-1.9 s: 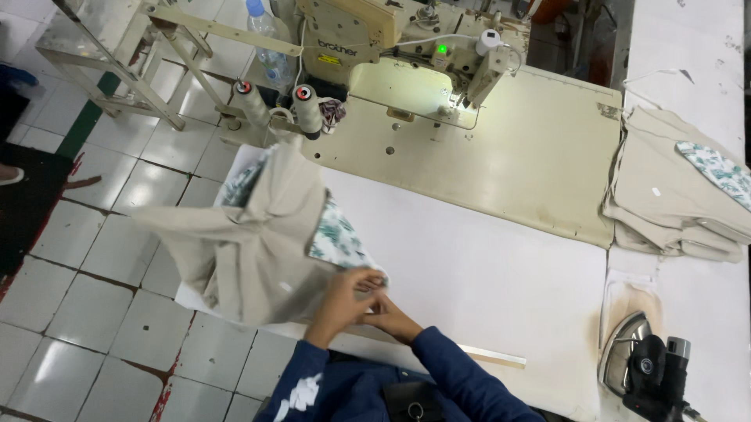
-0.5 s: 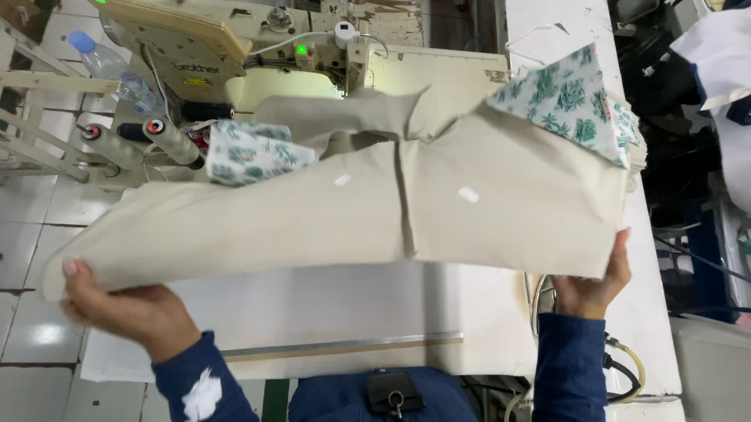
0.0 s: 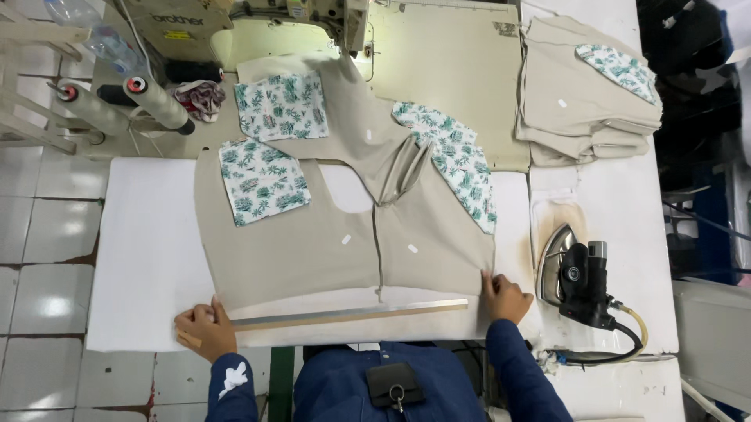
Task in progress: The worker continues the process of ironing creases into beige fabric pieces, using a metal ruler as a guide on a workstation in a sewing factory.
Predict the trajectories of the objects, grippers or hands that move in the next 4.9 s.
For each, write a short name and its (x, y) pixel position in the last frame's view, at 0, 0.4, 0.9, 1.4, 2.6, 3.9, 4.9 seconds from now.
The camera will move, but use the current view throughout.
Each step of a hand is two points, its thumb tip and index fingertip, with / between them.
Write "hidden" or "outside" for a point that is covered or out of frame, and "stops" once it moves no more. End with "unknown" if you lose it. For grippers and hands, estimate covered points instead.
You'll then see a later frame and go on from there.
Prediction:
long metal ruler: (329, 315) (331, 322) (421, 276) (394, 272) (396, 269) (385, 273) (384, 275)
black and steel steam iron: (575, 277) (575, 277) (575, 277) (575, 277) (561, 310) (452, 307) (411, 298)
left hand: (213, 297)/(214, 314) (318, 328)/(307, 312) (388, 273)/(378, 267) (430, 308)/(426, 293) (465, 289)/(471, 291) (371, 288)/(377, 283) (347, 287)/(341, 282)
right hand: (482, 273)/(494, 293) (398, 322)/(400, 310) (484, 291)/(481, 284) (477, 291)/(479, 284) (546, 285)/(559, 304) (427, 310)/(440, 306) (381, 304)/(396, 301)

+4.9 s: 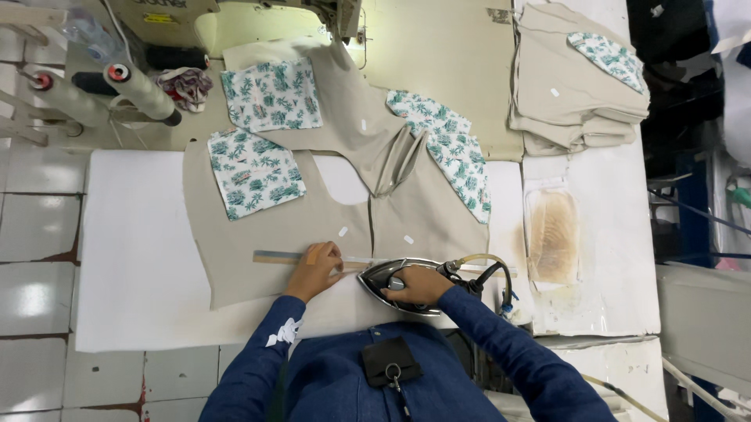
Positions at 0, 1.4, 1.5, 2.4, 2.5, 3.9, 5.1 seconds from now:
long metal ruler: (385, 264) (382, 259) (384, 259) (376, 261) (366, 263) (316, 268) (329, 263)
black and steel steam iron: (411, 286) (353, 290) (350, 291) (314, 291) (313, 292) (269, 299) (225, 299)
left hand: (344, 277)/(338, 272) (305, 287)/(296, 282) (297, 283)/(291, 282) (271, 278)/(270, 272) (259, 278)/(261, 272) (223, 293)/(220, 297) (137, 319)/(141, 315)
right hand: (381, 293)/(395, 289) (318, 301)/(338, 294) (315, 300)/(336, 293) (278, 299)/(303, 291) (276, 301)/(301, 293) (238, 316)/(261, 306) (169, 321)/(213, 303)

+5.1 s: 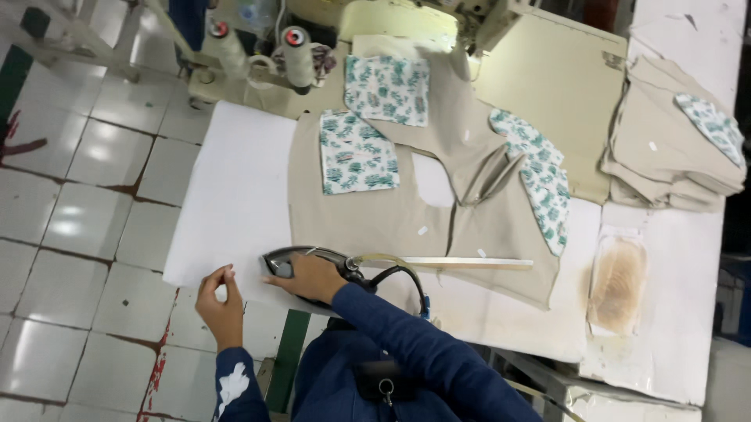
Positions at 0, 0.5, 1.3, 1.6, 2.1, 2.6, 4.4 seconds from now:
beige shorts with leaf-print pockets: (444, 188) (444, 188) (444, 188) (433, 191) (437, 176) (431, 177) (481, 283)
long metal ruler: (413, 261) (388, 261) (402, 308) (393, 310) stops
black and steel steam iron: (311, 272) (556, 351) (624, 308) stops
left hand: (228, 270)/(232, 267) (409, 259)/(410, 253) (433, 320)/(442, 296) (377, 262)/(380, 250) (319, 230)/(320, 228) (290, 220)/(313, 220) (282, 239)/(271, 237)
right hand: (264, 280)/(295, 273) (555, 314)/(553, 336) (586, 232)/(603, 215) (400, 191)/(412, 173) (348, 181)/(339, 163) (381, 217)/(376, 201) (621, 252)/(625, 252)

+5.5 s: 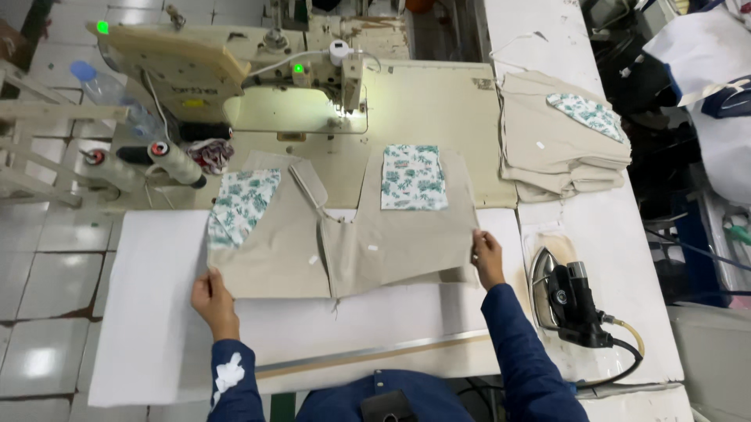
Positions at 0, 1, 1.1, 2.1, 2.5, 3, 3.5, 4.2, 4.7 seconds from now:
beige shorts with leaf-print pockets: (346, 234) (352, 266) stops
long metal ruler: (370, 354) (327, 348) (326, 326) (357, 316) (363, 317) (365, 319) (366, 320) (379, 320) (380, 321)
black and steel steam iron: (564, 298) (564, 298) (564, 298) (564, 298) (564, 298) (566, 312) (523, 347) (445, 349) (441, 348)
left hand: (214, 270)/(217, 275) (313, 352)/(303, 348) (317, 333)/(305, 327) (470, 328)/(467, 324) (469, 327)/(471, 328) (469, 327)/(472, 327) (446, 331)/(442, 327) (380, 335)/(371, 324) (347, 334)/(344, 332)
right hand: (474, 232)/(471, 240) (366, 346)/(365, 341) (374, 324)/(365, 313) (479, 331)/(481, 320) (497, 319)/(489, 305) (559, 278)/(561, 296) (504, 357)/(513, 351) (421, 357)/(429, 347) (416, 352)/(426, 346)

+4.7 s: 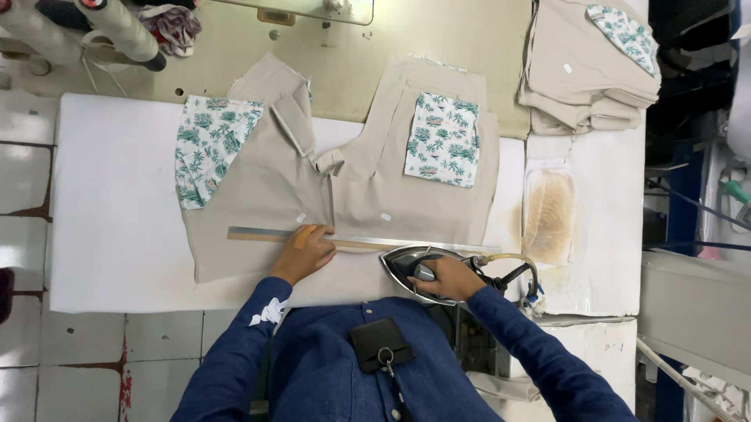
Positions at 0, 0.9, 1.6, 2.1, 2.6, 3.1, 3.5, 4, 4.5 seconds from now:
long metal ruler: (366, 243) (367, 243) (289, 248) (295, 251) (292, 249) stops
black and steel steam iron: (429, 274) (370, 261) (377, 263) (349, 265) (329, 268) (296, 274) (263, 278) (231, 279) (255, 278)
left hand: (333, 254)/(330, 251) (324, 239)/(321, 237) (245, 266)/(240, 254) (298, 255)/(292, 260) (266, 259)/(255, 263) (240, 265)/(231, 267) (222, 268)/(212, 270) (202, 264)/(201, 261) (130, 334)/(132, 327)
right hand: (406, 277)/(415, 271) (341, 277)/(354, 265) (349, 276)/(362, 269) (327, 286)/(342, 277) (297, 287)/(316, 276) (266, 291)/(288, 279) (237, 289)/(264, 279) (207, 294)/(236, 280) (237, 300)/(258, 279)

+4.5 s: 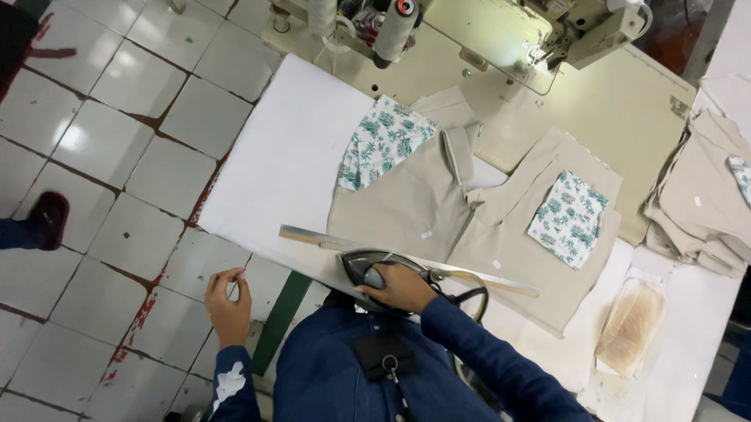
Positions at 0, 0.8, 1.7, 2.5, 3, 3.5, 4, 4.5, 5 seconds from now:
beige shorts with leaf-print pockets: (476, 218) (476, 218) (476, 218) (476, 218) (476, 218) (479, 215) (477, 208) (551, 193) (446, 241)
long metal ruler: (413, 263) (416, 265) (479, 292) (480, 288) (449, 323) stops
black and steel steam iron: (390, 279) (498, 331) (645, 358) stops
left hand: (239, 276)/(246, 272) (423, 257)/(427, 252) (421, 316)/(420, 312) (431, 302)/(434, 288) (399, 165)/(398, 166) (452, 127)/(447, 113) (447, 121)/(443, 110) (522, 149)/(504, 156) (426, 295)/(456, 303)
right hand: (357, 290)/(373, 277) (486, 303)/(485, 321) (508, 308)/(507, 283) (518, 305)/(511, 298) (545, 271)/(546, 272) (564, 205)/(572, 181) (566, 180)/(583, 151) (593, 223)/(575, 202) (458, 329)/(510, 306)

